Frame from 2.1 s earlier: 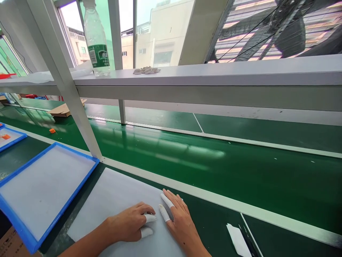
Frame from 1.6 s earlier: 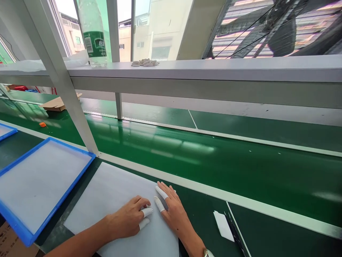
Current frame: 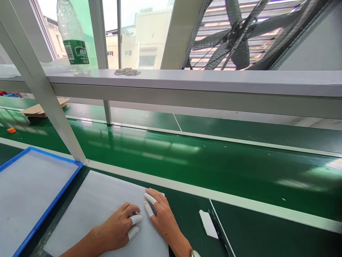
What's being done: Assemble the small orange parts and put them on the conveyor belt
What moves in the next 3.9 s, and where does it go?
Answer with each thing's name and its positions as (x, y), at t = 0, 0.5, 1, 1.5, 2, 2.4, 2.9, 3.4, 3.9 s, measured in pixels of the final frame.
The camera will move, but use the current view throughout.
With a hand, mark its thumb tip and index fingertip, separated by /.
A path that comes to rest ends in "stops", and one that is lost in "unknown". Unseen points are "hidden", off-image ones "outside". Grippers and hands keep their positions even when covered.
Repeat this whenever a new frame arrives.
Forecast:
left hand: (133, 228)/(141, 226) (134, 231)/(141, 227) (134, 235)/(142, 225) (137, 232)/(142, 224) (135, 231)/(145, 229) (132, 229)/(142, 230) (132, 229)/(143, 230) (132, 227)/(145, 226) (128, 232)/(139, 237)
right hand: (150, 203)/(144, 195) (152, 206)/(145, 195) (150, 204)/(144, 195) (152, 204)/(144, 195) (151, 204)/(144, 196) (155, 209)/(145, 195) (155, 209)/(145, 195) (151, 205)/(145, 194) (148, 204)/(142, 195)

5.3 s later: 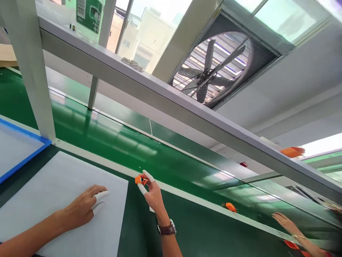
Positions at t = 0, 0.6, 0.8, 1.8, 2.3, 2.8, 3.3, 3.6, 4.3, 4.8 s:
small orange plug adapter: (141, 180) (77, 208) (84, 207) (100, 193) (109, 191) (116, 186) (113, 184) (113, 186) stops
left hand: (98, 201)/(107, 197) (98, 201)/(108, 191) (97, 200)/(106, 192) (102, 192)/(106, 185) (103, 196)/(106, 189) (103, 195)/(106, 188) (103, 190)/(106, 186) (104, 195)/(107, 190) (102, 194)/(104, 182) (100, 188)/(102, 176)
right hand: (141, 184)/(144, 171) (102, 203)/(98, 193) (105, 200)/(104, 192) (105, 196)/(104, 189) (105, 196)/(106, 182) (106, 195)/(107, 181) (109, 192)/(109, 181) (106, 194)/(107, 182) (112, 189)/(109, 182) (108, 192)/(105, 188)

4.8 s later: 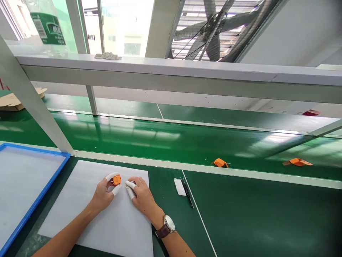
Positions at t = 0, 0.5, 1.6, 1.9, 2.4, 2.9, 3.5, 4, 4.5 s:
small orange plug adapter: (116, 180) (122, 186) (123, 187) (124, 184) (122, 185) (116, 181) (119, 182) (122, 184) (128, 187)
left hand: (120, 185)/(119, 174) (123, 188)/(122, 177) (123, 190)/(128, 182) (124, 190)/(128, 183) (124, 190)/(126, 184) (120, 184)/(119, 178) (120, 185)/(119, 181) (123, 188)/(122, 188) (123, 190)/(124, 183)

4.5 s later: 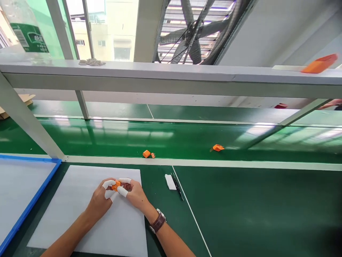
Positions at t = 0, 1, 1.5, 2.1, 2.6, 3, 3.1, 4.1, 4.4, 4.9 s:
small orange plug adapter: (116, 185) (108, 141) (25, 140) stops
small orange plug adapter: (147, 153) (147, 153) (132, 155) (128, 190) (111, 189) (105, 186) (104, 186) (105, 186) (108, 185) (110, 185)
left hand: (115, 191)/(117, 183) (100, 142)/(97, 138) (128, 156)/(127, 148) (124, 188)/(125, 173) (120, 194)/(122, 194) (116, 189)/(119, 184) (115, 189)/(118, 183) (115, 189)/(118, 181) (115, 191)/(120, 183) (116, 193)/(121, 185)
right hand: (118, 188)/(117, 181) (123, 185)/(118, 182) (122, 187)/(117, 183) (128, 180)/(127, 171) (121, 191)/(118, 185) (120, 192)/(117, 186) (119, 193)/(116, 186) (118, 193)/(115, 185) (119, 191)/(118, 180) (118, 191)/(118, 181)

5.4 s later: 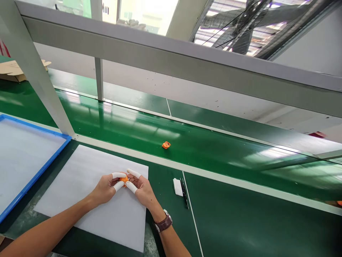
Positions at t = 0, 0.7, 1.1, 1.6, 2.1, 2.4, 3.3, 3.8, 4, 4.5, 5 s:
small orange plug adapter: (125, 181) (132, 185) (148, 173) (126, 135) (37, 112) stops
small orange plug adapter: (166, 145) (166, 145) (166, 145) (166, 145) (166, 145) (160, 140) (126, 185) (119, 181) (118, 178) (120, 180) (124, 178)
left hand: (124, 182)/(128, 176) (123, 182)/(122, 176) (121, 160)/(119, 154) (114, 132)/(111, 127) (137, 142)/(137, 130) (140, 139)/(138, 129) (123, 184)/(128, 176) (123, 179)/(125, 177) (122, 178)/(127, 174) (122, 182)/(127, 175) (123, 185)/(128, 179)
right hand: (126, 182)/(127, 169) (129, 178)/(127, 169) (127, 180)/(124, 172) (128, 181)/(123, 174) (129, 181)/(124, 174) (129, 181)/(125, 172) (129, 182)/(126, 174) (127, 184)/(124, 177) (127, 183)/(125, 174) stops

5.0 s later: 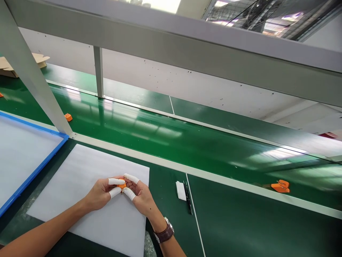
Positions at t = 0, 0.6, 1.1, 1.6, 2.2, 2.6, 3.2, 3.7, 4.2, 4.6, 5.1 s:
small orange plug adapter: (122, 185) (120, 182) (115, 180) (123, 151) (117, 129) (106, 125) stops
left hand: (122, 189)/(127, 182) (119, 180)/(123, 174) (120, 183)/(120, 171) (124, 152)/(122, 144) (118, 133)/(114, 125) (118, 181)/(119, 185) (122, 199)/(120, 204) (118, 198)/(120, 204) (120, 199)/(120, 203) (116, 195)/(113, 201) (118, 194)/(111, 201)
right hand: (124, 189)/(124, 175) (131, 183)/(126, 173) (130, 183)/(124, 175) (129, 185)/(123, 177) stops

